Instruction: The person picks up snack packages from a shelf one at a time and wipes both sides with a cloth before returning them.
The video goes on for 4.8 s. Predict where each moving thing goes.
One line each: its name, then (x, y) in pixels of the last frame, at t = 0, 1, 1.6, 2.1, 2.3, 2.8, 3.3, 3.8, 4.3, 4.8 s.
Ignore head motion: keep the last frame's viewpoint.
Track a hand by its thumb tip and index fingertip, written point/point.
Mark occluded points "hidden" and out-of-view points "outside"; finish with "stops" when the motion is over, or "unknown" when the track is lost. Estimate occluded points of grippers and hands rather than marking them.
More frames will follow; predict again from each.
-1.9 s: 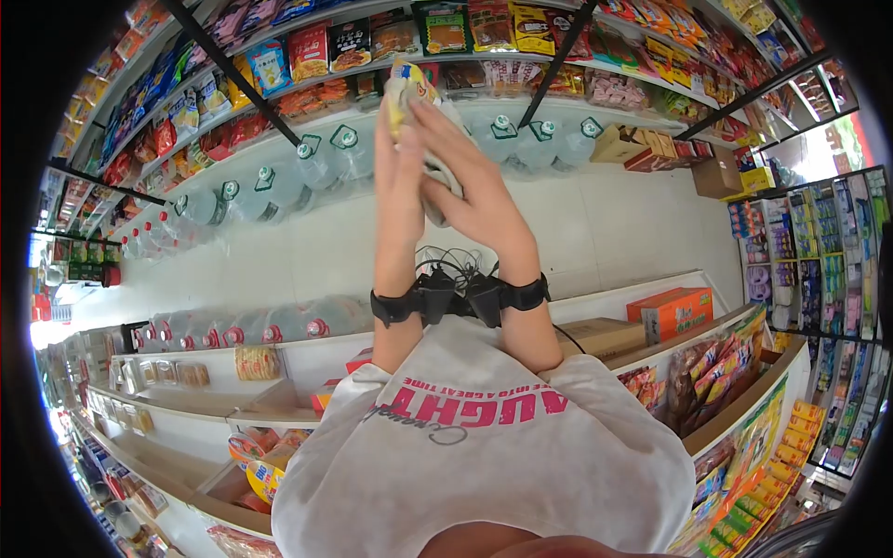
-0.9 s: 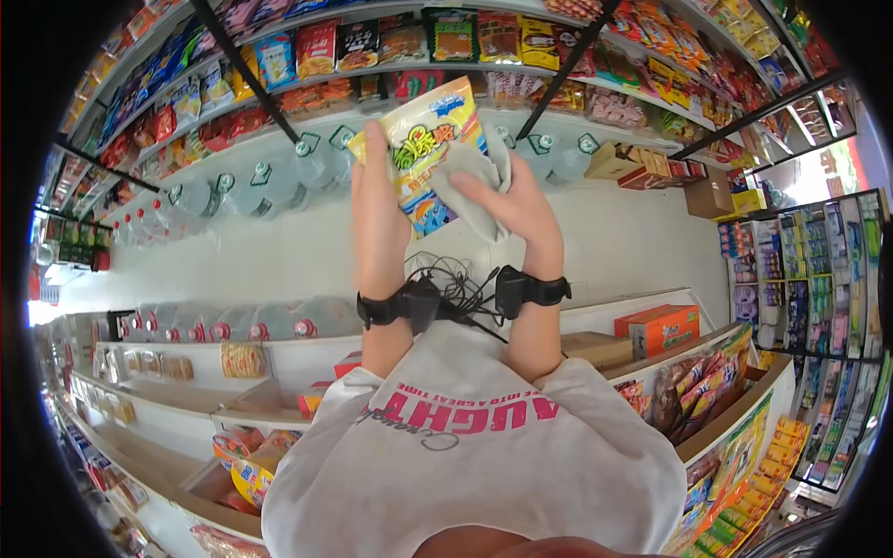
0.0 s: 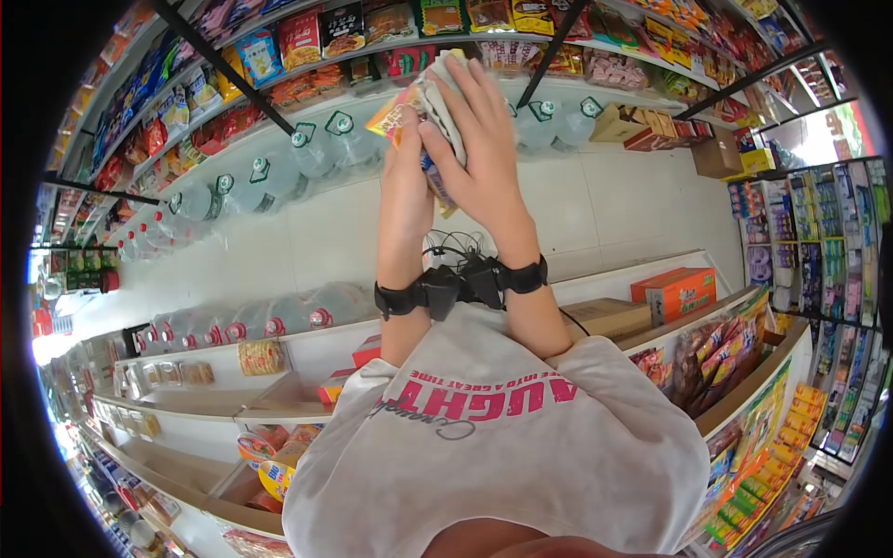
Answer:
yellow snack bag: (414, 128) (378, 109) (413, 105) (401, 97) (384, 93) (407, 87) (480, 167) (490, 171) (435, 94) (458, 35)
gray wiping cloth: (446, 100) (474, 141) (511, 141) (504, 152) (493, 143) (508, 151) (557, 113) (538, 148) (490, 131) (503, 74)
left hand: (404, 112)/(421, 94) (384, 110)/(390, 102) (361, 108)/(408, 94) (386, 110)/(386, 94) (376, 108)/(375, 94) (396, 106)/(397, 91) (473, 189)/(472, 163) (481, 205)/(484, 174) (435, 111)/(425, 105) (432, 54)/(432, 60)
right hand: (430, 126)/(444, 76) (450, 161)/(459, 135) (468, 134)/(471, 125) (464, 139)/(462, 132) (454, 143)/(455, 131) (456, 142)/(461, 119) (565, 108)/(552, 99) (520, 118)/(509, 114) (471, 113)/(464, 115) (485, 55)/(482, 65)

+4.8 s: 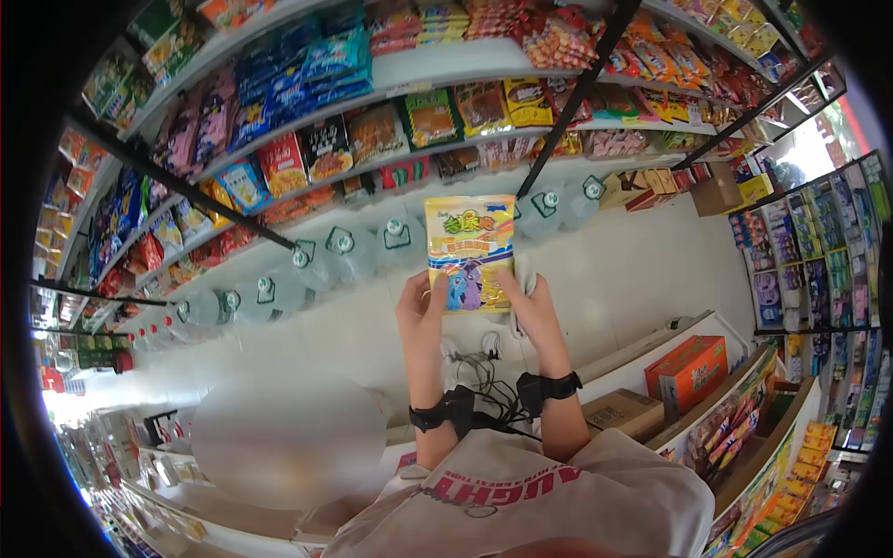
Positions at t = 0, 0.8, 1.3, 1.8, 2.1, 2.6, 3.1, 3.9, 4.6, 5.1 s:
yellow snack bag: (470, 252) (799, 366) (754, 530) outside hidden hidden hidden hidden hidden hidden
gray wiping cloth: (523, 286) (763, 391) (717, 534) outside (704, 521) (723, 358) (612, 194) (424, 23) (432, 32) (496, 87)
red-pink snack bag: hidden hidden hidden hidden hidden hidden hidden (383, 24) (406, 9) (454, 58)
left hand: (443, 279)/(442, 274) (758, 332)/(758, 311) (747, 476)/(751, 469) (743, 487)/(738, 486) (756, 426)/(752, 425) (705, 229)/(704, 230) (454, 66)/(467, 67) (400, 47)/(396, 43) (392, 48)/(417, 61) (422, 58)/(447, 62)
right hand: (503, 268)/(497, 265) (774, 379)/(767, 366) (730, 527)/(727, 524) outside (705, 538)/(705, 527) (742, 360)/(734, 345) (630, 170)/(617, 166) (418, 4)/(415, 11) (431, 14)/(428, 19) (494, 68)/(487, 70)

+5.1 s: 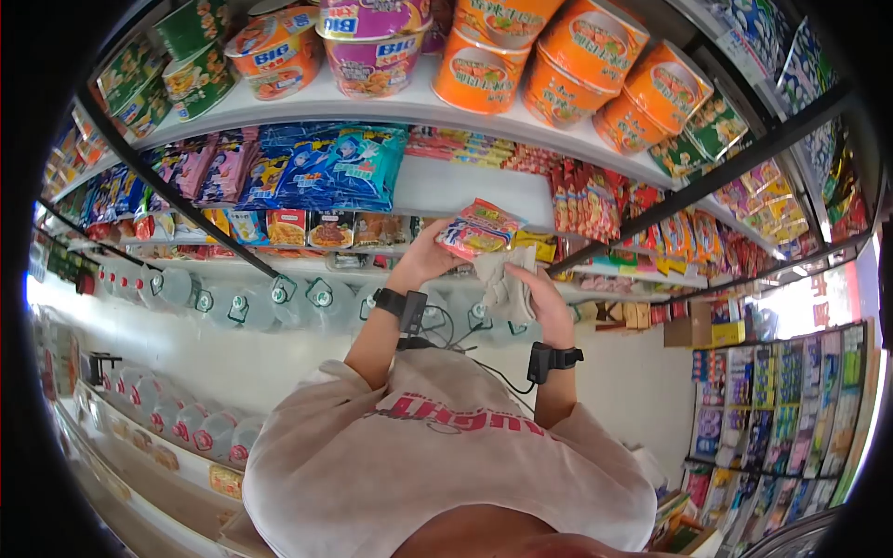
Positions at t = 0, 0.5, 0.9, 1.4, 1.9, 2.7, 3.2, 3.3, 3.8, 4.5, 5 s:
gray wiping cloth: (505, 282) (504, 305) (537, 385) (598, 469) (563, 458) (518, 454) (566, 491) (568, 505) (589, 509) (544, 467) (550, 466)
red-pink snack bag: (479, 230) (477, 260) (527, 337) (588, 440) (557, 429) (492, 443) (528, 485) (535, 496) (552, 502) (501, 494) (513, 469)
left hand: (448, 217)/(471, 222) (463, 279)/(468, 268) (501, 344)/(516, 319) (587, 426)/(589, 407) (553, 421)/(554, 404) (500, 432)/(504, 410) (535, 481)/(543, 455) (541, 488)/(550, 463) (557, 480)/(561, 471) (523, 459)/(532, 445) (507, 434)/(536, 432)
right hand: (511, 264)/(505, 254) (538, 293)/(513, 274) (540, 367)/(531, 367) (602, 460)/(597, 450) (572, 447)/(566, 434) (534, 450)/(514, 442) (567, 484)/(557, 478) (577, 495)/(566, 489) (601, 506)/(585, 502) (538, 477)/(538, 461) (531, 473)/(558, 447)

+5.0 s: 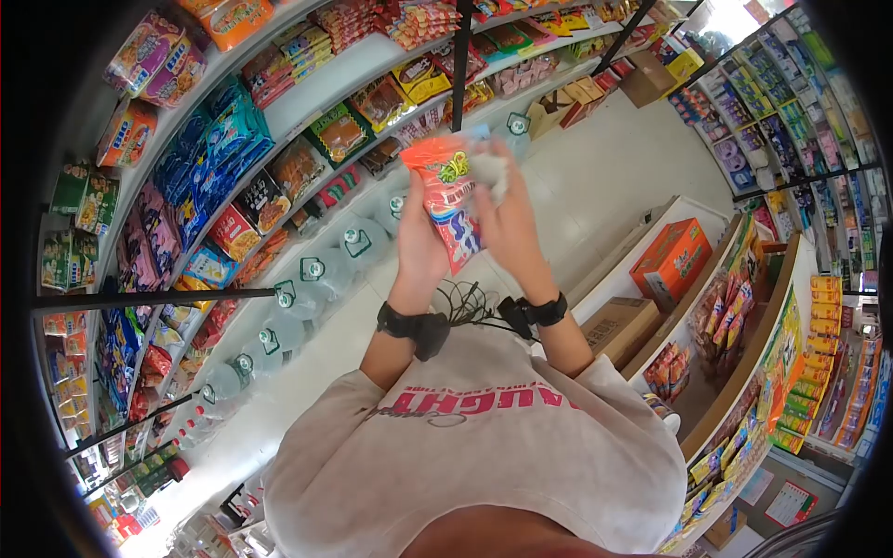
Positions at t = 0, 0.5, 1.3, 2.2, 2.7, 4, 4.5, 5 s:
gray wiping cloth: (488, 173) (538, 185) (520, 203) (546, 146) (545, 134) (508, 230) (422, 223) (440, 210)
red-pink snack bag: (451, 198) (500, 164) (453, 179) (485, 201) (470, 198) (438, 179) (372, 173) (358, 193)
left hand: (411, 169)/(448, 155) (476, 178)/(441, 134) (402, 141)/(449, 129) (482, 201)/(479, 177) (443, 183)/(454, 167) (394, 162)/(386, 144) (336, 171)/(375, 147) (325, 187)/(348, 175)
right hand: (472, 190)/(482, 152) (516, 205)/(522, 172) (506, 210)/(503, 182) (524, 151)/(521, 149) (530, 144)/(530, 133) (492, 203)/(479, 190) (416, 235)/(408, 190) (413, 219)/(410, 205)

